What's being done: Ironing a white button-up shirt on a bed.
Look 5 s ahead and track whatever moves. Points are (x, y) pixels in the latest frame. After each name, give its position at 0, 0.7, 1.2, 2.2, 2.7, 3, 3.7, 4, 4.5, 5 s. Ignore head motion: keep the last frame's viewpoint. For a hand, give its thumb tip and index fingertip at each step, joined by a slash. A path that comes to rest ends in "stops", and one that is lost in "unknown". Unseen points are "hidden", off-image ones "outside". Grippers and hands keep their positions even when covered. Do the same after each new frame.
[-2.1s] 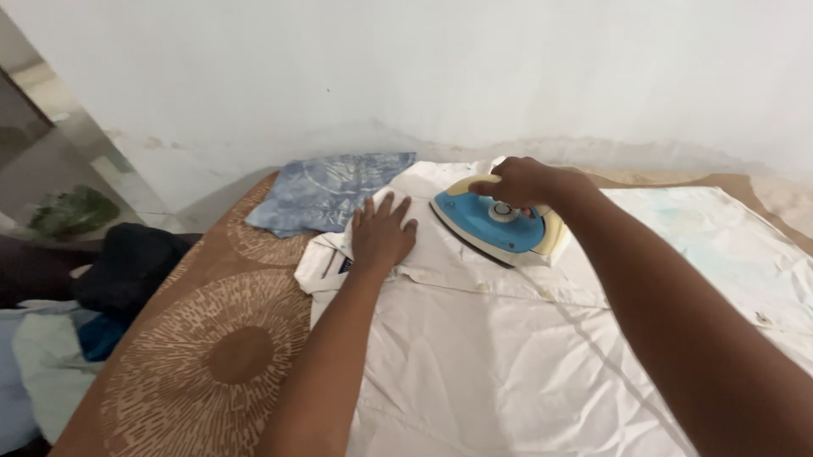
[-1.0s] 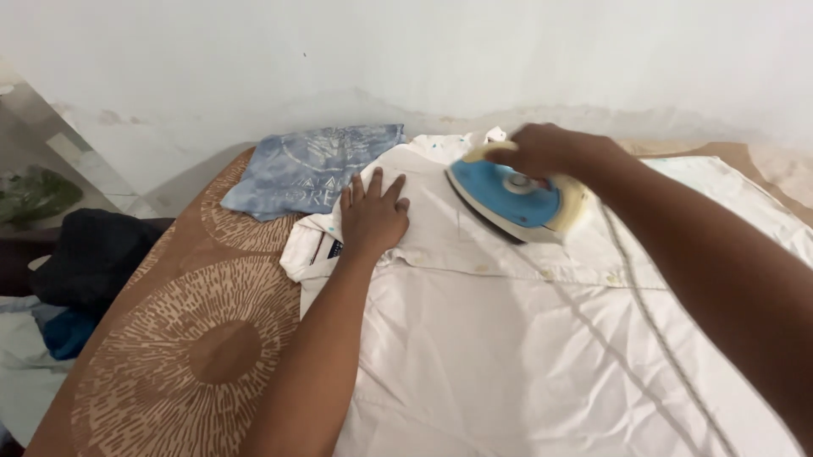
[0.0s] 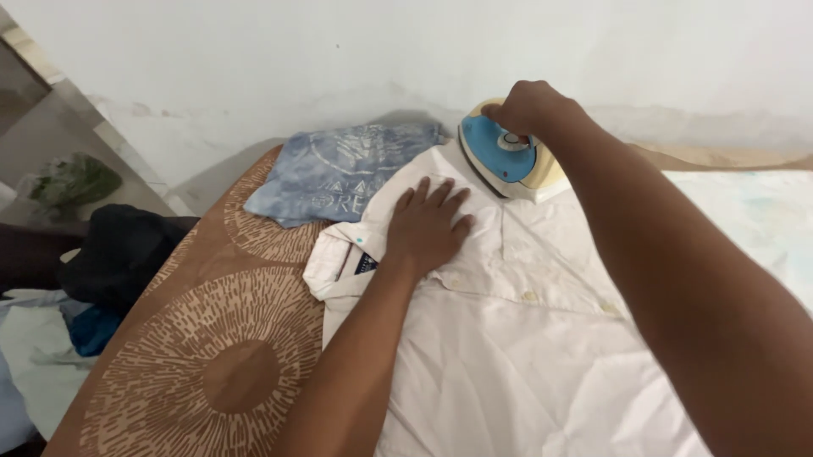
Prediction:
blue and cream clothes iron: (509, 154) (601, 223) (558, 176) (730, 264) (663, 203) (766, 250) (786, 209) (785, 204) outside outside
left hand: (469, 218)/(466, 189) (468, 219)/(464, 190) (463, 213)/(454, 184) (560, 237)/(549, 200) (564, 238)/(549, 202) (568, 245)/(545, 205) (649, 285)/(635, 238) (663, 298)/(636, 239) (658, 313)/(633, 253) (645, 296)/(626, 241)
right hand: (483, 112)/(519, 136) (574, 174)/(615, 199) (533, 131)/(569, 163) (704, 205)/(741, 233) (643, 154)/(674, 175) (746, 196)/(777, 224) (776, 151)/(809, 196) (769, 150)/(806, 196) outside outside

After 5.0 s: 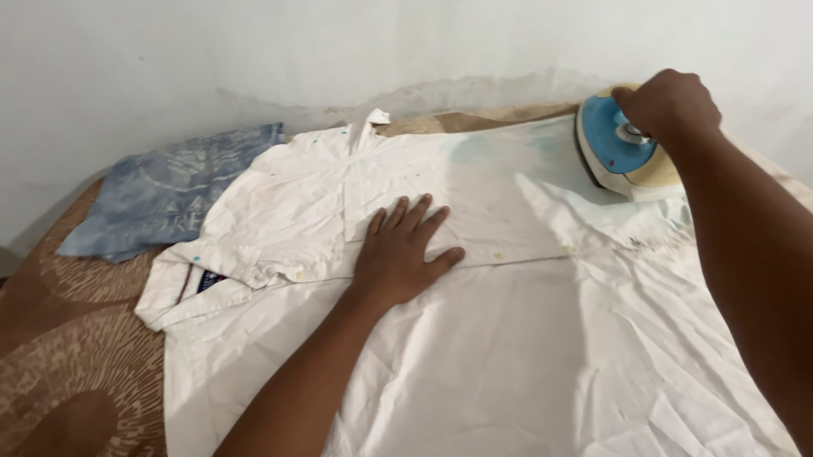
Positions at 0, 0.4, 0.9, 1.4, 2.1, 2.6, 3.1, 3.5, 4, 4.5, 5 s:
blue and cream clothes iron: (628, 145) (616, 140) (442, 378) (264, 366) outside (207, 416) outside outside outside outside (299, 382)
left hand: (459, 253)/(441, 208) (439, 250)/(417, 219) (206, 347)/(187, 318) (186, 340)/(173, 322) (169, 346)/(140, 343) (140, 332)/(137, 334) (182, 345)/(157, 325) (190, 347)/(170, 316) (184, 349)/(168, 326) (225, 380)/(234, 340) (235, 372)/(222, 328)
right hand: (614, 95)/(646, 118) (591, 101)/(630, 116) (402, 335)/(445, 312) (204, 343)/(265, 330) outside/(333, 442) (131, 398)/(205, 375) outside outside outside (345, 450)/(400, 430) (256, 352)/(299, 329)

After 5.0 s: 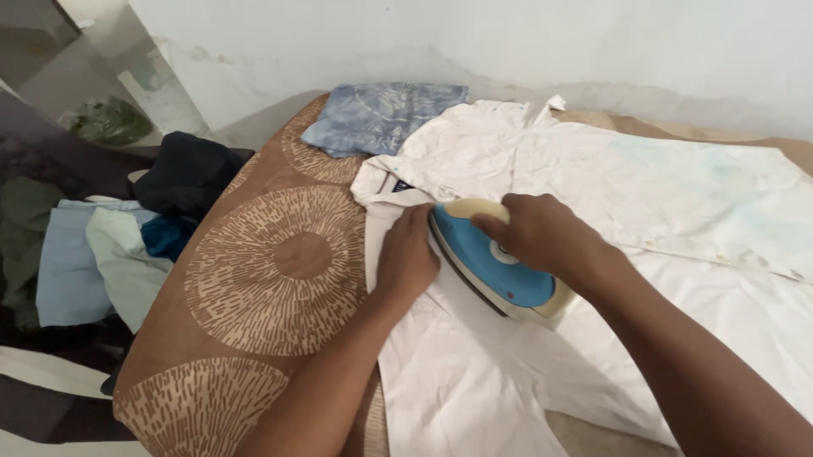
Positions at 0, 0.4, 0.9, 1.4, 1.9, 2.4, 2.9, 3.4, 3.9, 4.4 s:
blue and cream clothes iron: (497, 260) (646, 354) (643, 317) (650, 303) (760, 358) (704, 317) outside (757, 300) outside outside
left hand: (427, 243)/(431, 207) (444, 236)/(438, 216) (546, 264)/(539, 222) (548, 257)/(538, 219) (608, 290)/(599, 245) (623, 317)/(608, 254) (655, 316)/(643, 249) (673, 313)/(666, 248) (669, 321)/(664, 267) (725, 385)/(741, 329)
right hand: (479, 224)/(502, 224) (612, 306)/(641, 317) (628, 264)/(660, 278) (635, 254)/(657, 264) (770, 337)/(751, 312) (700, 278)/(705, 273) outside (755, 248)/(785, 276) outside outside

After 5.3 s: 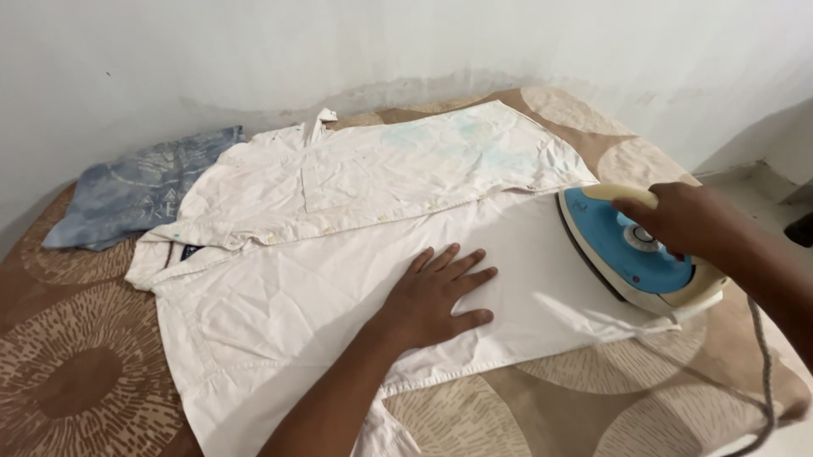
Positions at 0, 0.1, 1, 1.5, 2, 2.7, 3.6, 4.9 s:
blue and cream clothes iron: (636, 249) (626, 230) (703, 237) (605, 178) (509, 159) (563, 243) (448, 193) (396, 203)
left hand: (490, 318)/(492, 271) (488, 315)/(492, 268) (463, 291)/(460, 245) (423, 252)/(408, 218) (421, 250)/(406, 216) (416, 250)/(404, 217) (406, 239)/(381, 207) (368, 238)/(353, 211)
right hand: (618, 206)/(650, 226) (607, 187)/(637, 209) (687, 192)/(717, 217) (592, 143)/(604, 133) (496, 128)/(502, 107) (546, 211)/(543, 178) (432, 162)/(439, 140) (377, 171)/(382, 146)

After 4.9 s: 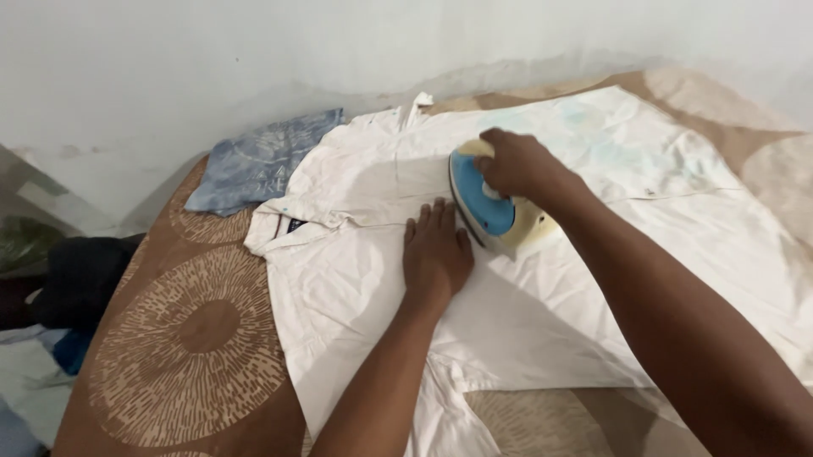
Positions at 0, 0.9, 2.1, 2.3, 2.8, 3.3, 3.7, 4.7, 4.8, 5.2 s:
blue and cream clothes iron: (495, 198) (661, 321) (787, 287) outside outside (555, 266) (420, 297) (499, 292) (518, 290) (585, 287)
left hand: (462, 231)/(448, 202) (464, 232)/(451, 203) (535, 269)/(532, 231) (534, 267)/(532, 229) (522, 269)/(521, 234) (399, 264)/(401, 243) (371, 240)/(377, 225) (387, 256)/(387, 231) stops
right hand: (481, 164)/(487, 138) (638, 281)/(634, 237) (778, 239)/(794, 203) outside outside (557, 233)/(571, 186) (394, 230)/(400, 255) (477, 221)/(481, 242) (497, 221)/(503, 244) (569, 219)/(571, 243)

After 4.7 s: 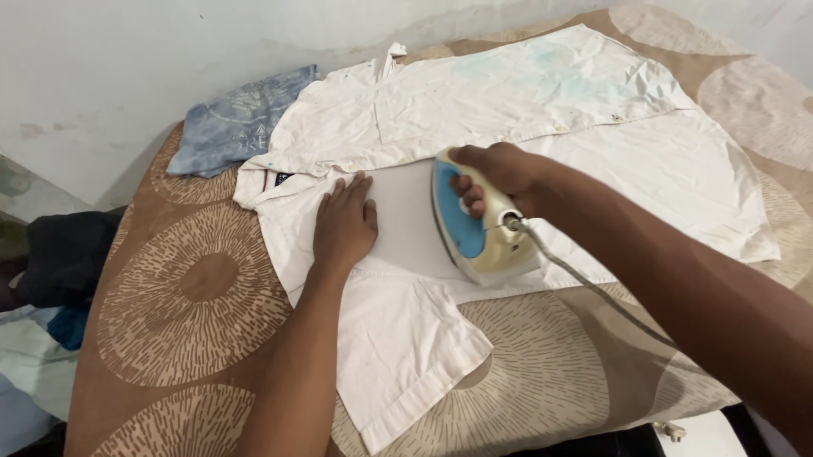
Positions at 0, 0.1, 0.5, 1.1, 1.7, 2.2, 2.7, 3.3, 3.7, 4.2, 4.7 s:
blue and cream clothes iron: (478, 221) (495, 217) (556, 209) (637, 203) (733, 184) (787, 170) (760, 162) (384, 237) (386, 242) (483, 223) (583, 208)
left hand: (369, 203)/(367, 179) (369, 204)/(367, 179) (369, 206)/(367, 181) (370, 208)/(369, 182) (370, 208)/(370, 184) (370, 208)/(369, 184) (368, 207)/(367, 182) (317, 183)/(324, 173) (321, 185)/(328, 175) (330, 187)/(337, 177) (332, 191)/(337, 181)
right hand: (452, 155)/(458, 175) (472, 153)/(479, 175) (539, 145)/(542, 169) (625, 137)/(620, 163) (731, 118)/(711, 149) (793, 102)/(769, 133) (752, 88)/(742, 107) (351, 175)/(359, 202) (349, 181)/(363, 203) (452, 164)/(461, 189) (560, 147)/(560, 177)

